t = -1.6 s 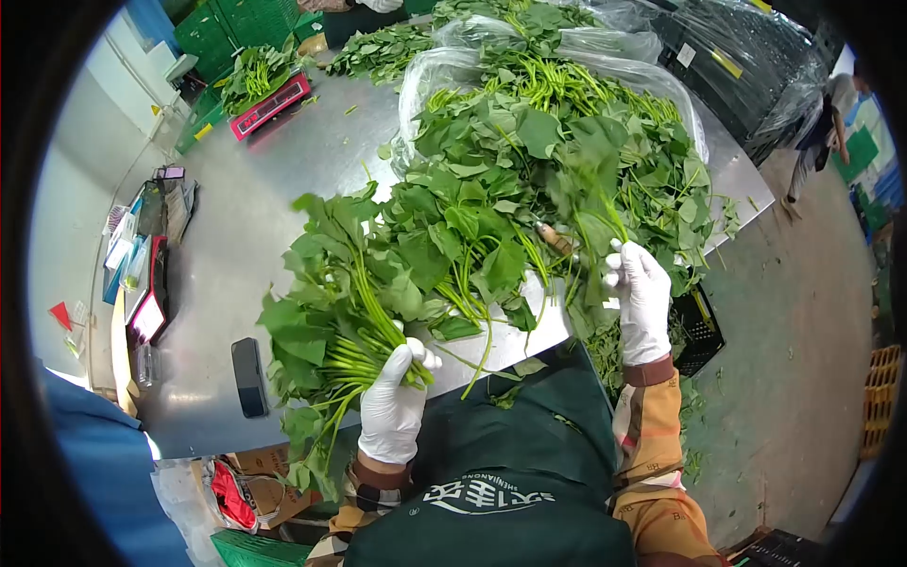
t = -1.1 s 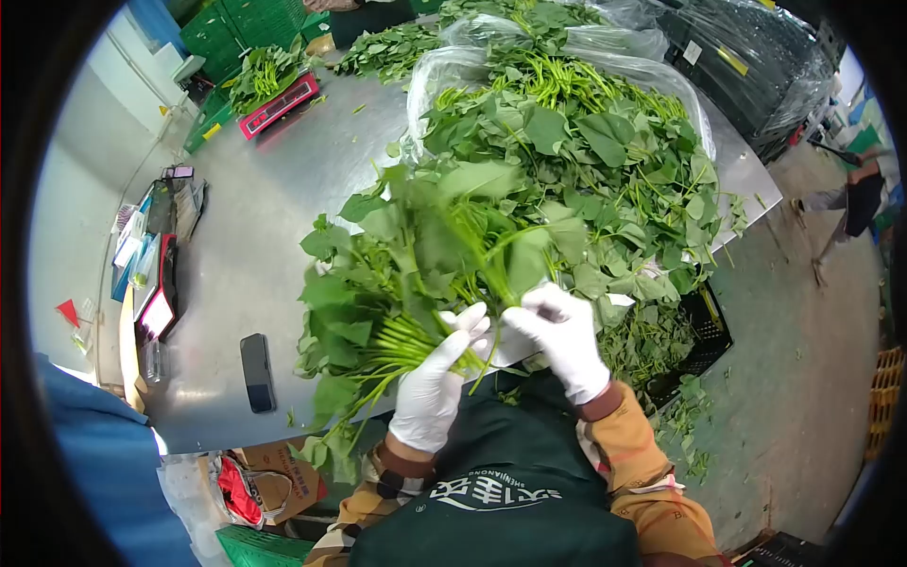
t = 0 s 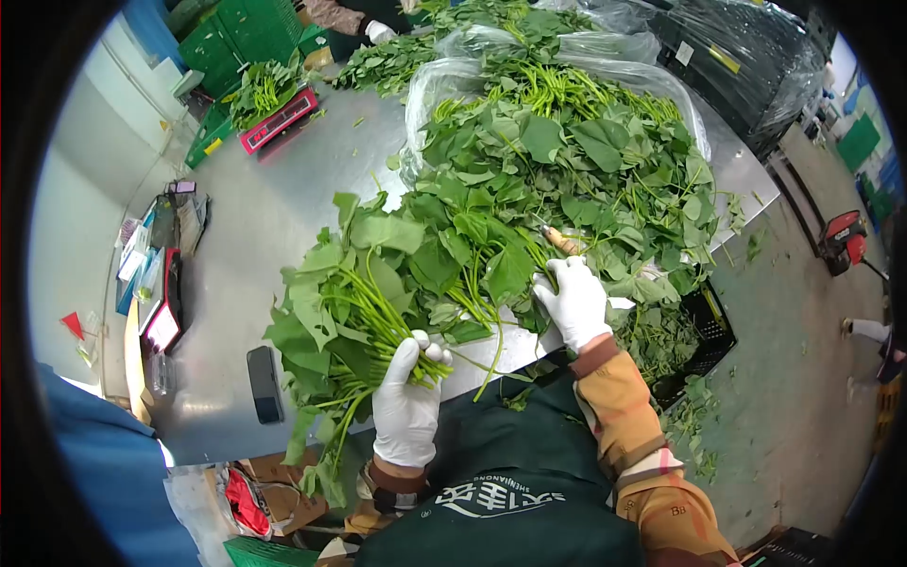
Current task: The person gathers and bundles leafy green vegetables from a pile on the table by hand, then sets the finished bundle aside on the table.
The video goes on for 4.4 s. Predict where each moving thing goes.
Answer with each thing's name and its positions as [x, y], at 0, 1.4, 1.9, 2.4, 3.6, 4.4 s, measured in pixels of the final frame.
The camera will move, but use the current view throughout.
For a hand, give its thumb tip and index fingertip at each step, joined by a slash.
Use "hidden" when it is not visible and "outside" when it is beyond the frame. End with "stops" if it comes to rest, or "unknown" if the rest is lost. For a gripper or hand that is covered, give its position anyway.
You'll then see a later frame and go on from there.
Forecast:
bunch of leafy greens: [354, 319] [398, 303] [297, 344] [314, 337] [387, 312] [372, 315]
left hand: [408, 345]/[418, 337] [457, 357]/[466, 343] [366, 327]/[364, 316] [378, 340]/[383, 331] [465, 349]/[466, 327] [421, 334]/[424, 318]
right hand: [544, 281]/[553, 268] [484, 363]/[483, 357] [654, 256]/[637, 251] [509, 271]/[505, 268] [536, 302]/[536, 287] [496, 320]/[506, 333]

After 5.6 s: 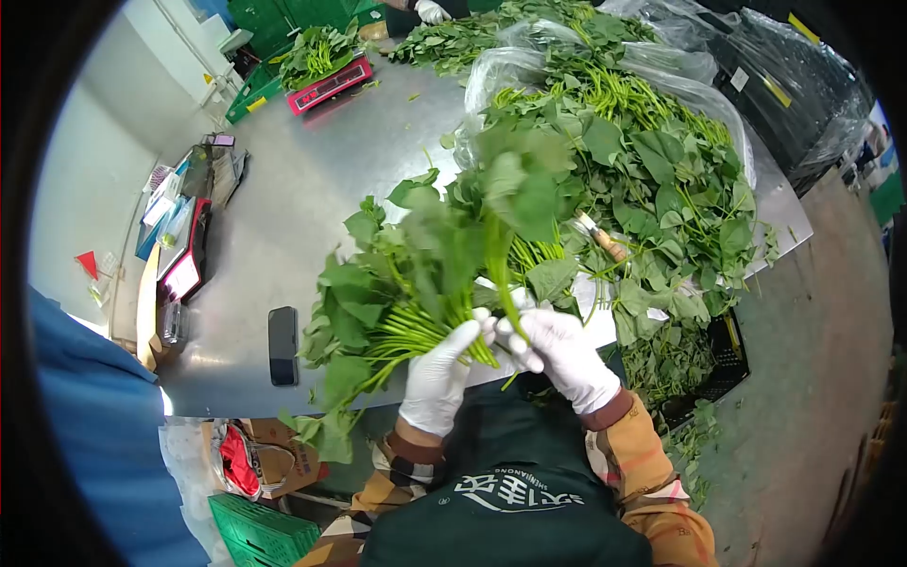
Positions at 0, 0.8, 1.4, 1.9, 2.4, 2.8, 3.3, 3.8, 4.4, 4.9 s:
bunch of leafy greens: [397, 305] [375, 301] [300, 315] [369, 294] [404, 283] [401, 272] [406, 310] [450, 344] [313, 231] [306, 187]
left hand: [471, 326]/[476, 312] [425, 317]/[428, 304] [354, 321]/[357, 303] [444, 316]/[449, 301] [466, 316]/[477, 301] [451, 308]/[459, 296] [456, 314]/[461, 303] [421, 306]/[421, 286] [300, 243]/[292, 225] [285, 223]/[282, 212]
right hand: [526, 321]/[505, 331] [557, 309]/[553, 311] [500, 254]/[507, 253] [548, 245]/[544, 242] [489, 322]/[493, 301] [497, 335]/[499, 324] [477, 384]/[491, 291] [486, 385]/[494, 318] [529, 324]/[530, 298] [528, 320]/[522, 302]

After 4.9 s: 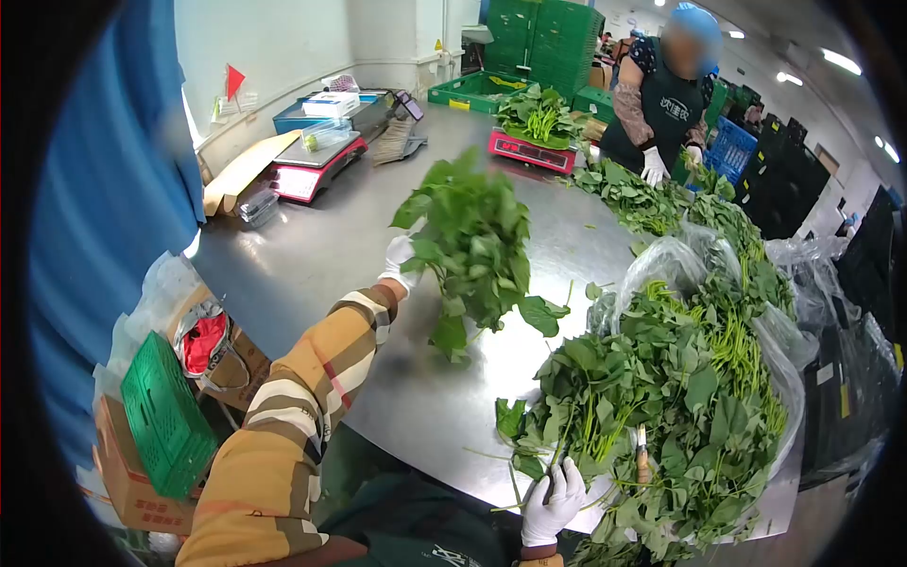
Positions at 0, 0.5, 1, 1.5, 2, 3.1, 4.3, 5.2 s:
bunch of leafy greens: [472, 241] [437, 211] [437, 182] [447, 187] [461, 197] [468, 233] stops
bunch of leafy greens: hidden hidden hidden hidden hidden hidden [634, 409] [481, 384]
left hand: [428, 248]/[432, 236] [414, 253]/[411, 247] [435, 211]/[441, 205] [478, 205]/[479, 209] [468, 197]/[449, 222] [514, 481]/[522, 477] [532, 453]/[542, 450] [513, 410]/[517, 399]
right hand: [550, 482]/[558, 468] [550, 482]/[560, 468] [549, 482]/[557, 467] [551, 475]/[560, 460] [552, 476]/[557, 459] [553, 456]/[560, 454] [598, 475]/[609, 461] [591, 478]/[582, 476]

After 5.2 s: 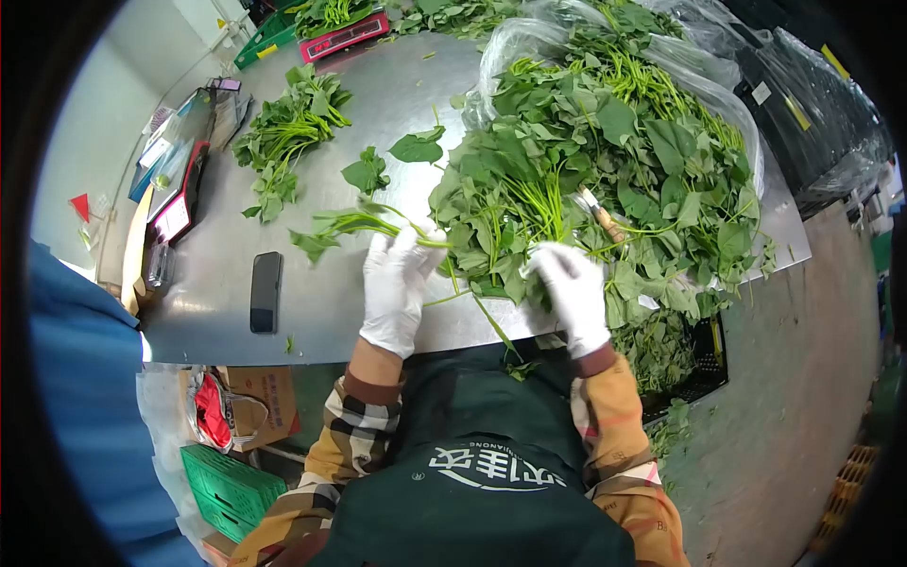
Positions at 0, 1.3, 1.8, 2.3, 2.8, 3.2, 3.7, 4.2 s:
bunch of leafy greens: [361, 227] [417, 214] [327, 222] [371, 231] [269, 225] [314, 212] [337, 205] [382, 210]
left hand: [407, 230]/[409, 219] [470, 272]/[473, 261] [378, 227]/[403, 219] [427, 251]/[455, 243] [302, 221]/[312, 207] [367, 237]/[378, 248] [407, 237]/[435, 237] [453, 263]/[446, 247]
right hand: [543, 254]/[538, 260] [504, 266]/[500, 252] [482, 306]/[478, 298] [484, 281]/[475, 272] [501, 312]/[498, 295] [538, 232]/[551, 232] [503, 241]/[516, 229] [466, 286]/[471, 275]

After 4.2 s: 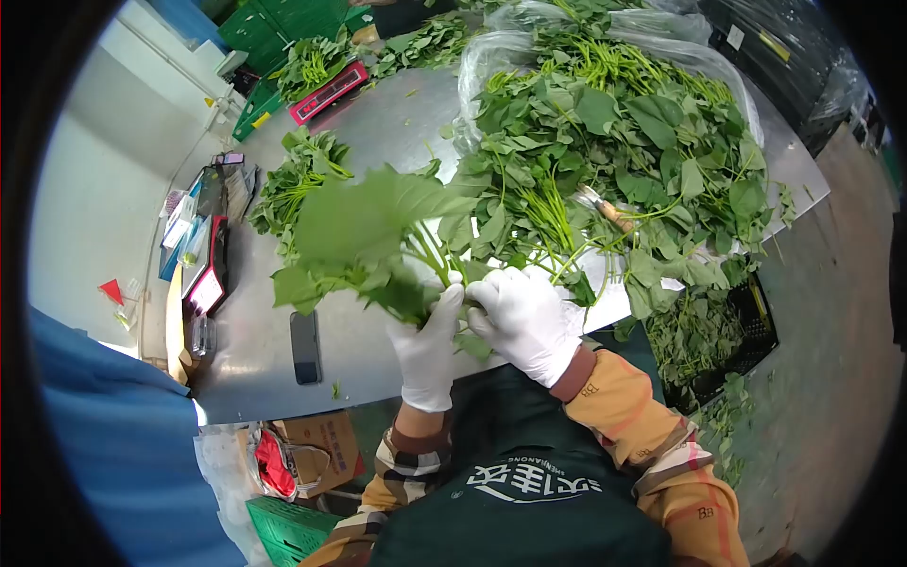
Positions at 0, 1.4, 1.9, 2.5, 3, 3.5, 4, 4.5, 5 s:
bunch of leafy greens: [383, 255] [368, 263] [328, 290] [362, 277] [356, 280] [357, 270] [357, 298] [351, 300] [316, 300]
left hand: [457, 290]/[448, 276] [433, 286]/[433, 278] [399, 288]/[393, 262] [415, 290]/[416, 287] [412, 293]/[420, 283] [433, 282]/[436, 260] [419, 289]/[441, 268] [423, 287]/[452, 267] [361, 288]/[374, 279]
right hand: [476, 308]/[477, 297] [491, 300]/[494, 298] [544, 239]/[561, 231] [571, 210]/[568, 210] [590, 216]/[577, 229] [516, 261]/[511, 243] [516, 265]/[510, 246] [479, 298]/[478, 282] [531, 234]/[523, 219]

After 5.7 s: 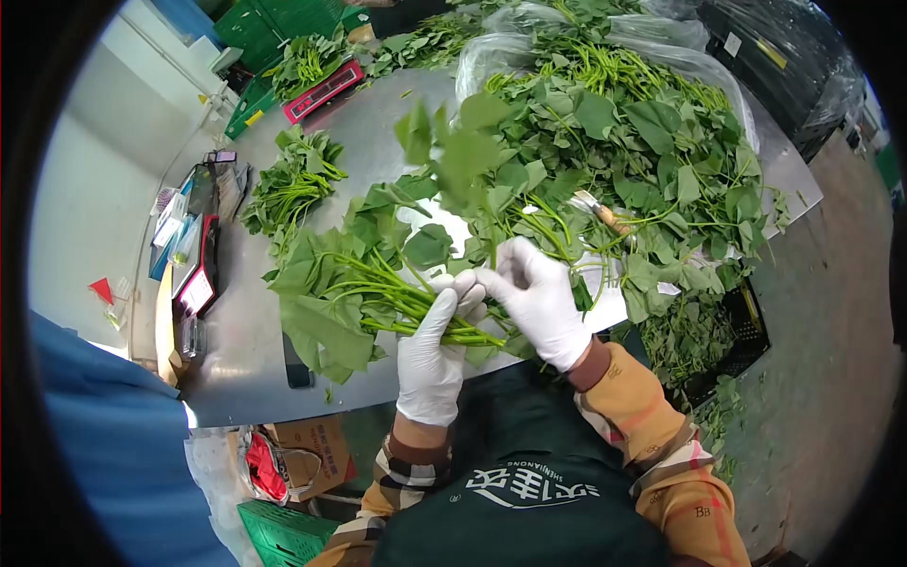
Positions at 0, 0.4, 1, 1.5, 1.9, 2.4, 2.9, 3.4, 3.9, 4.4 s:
bunch of leafy greens: [354, 295] [350, 297] [333, 291] [350, 288] [356, 281] [308, 301] [337, 267] [368, 269] [391, 276] [321, 286]
left hand: [448, 294]/[445, 279] [438, 296]/[437, 283] [403, 290]/[413, 280] [436, 292]/[431, 285] [462, 308]/[446, 291] [381, 290]/[372, 280] [416, 302]/[418, 287] [462, 307]/[446, 295] [470, 318]/[458, 292] [395, 292]/[390, 278]
right hand: [483, 276]/[496, 272] [498, 283]/[497, 263] [570, 217]/[560, 226] [528, 271]/[513, 278] [481, 314]/[481, 312] [596, 213]/[582, 206] [558, 217]/[555, 225] [481, 319]/[480, 320] [484, 305]/[482, 297] [514, 316]/[518, 308]

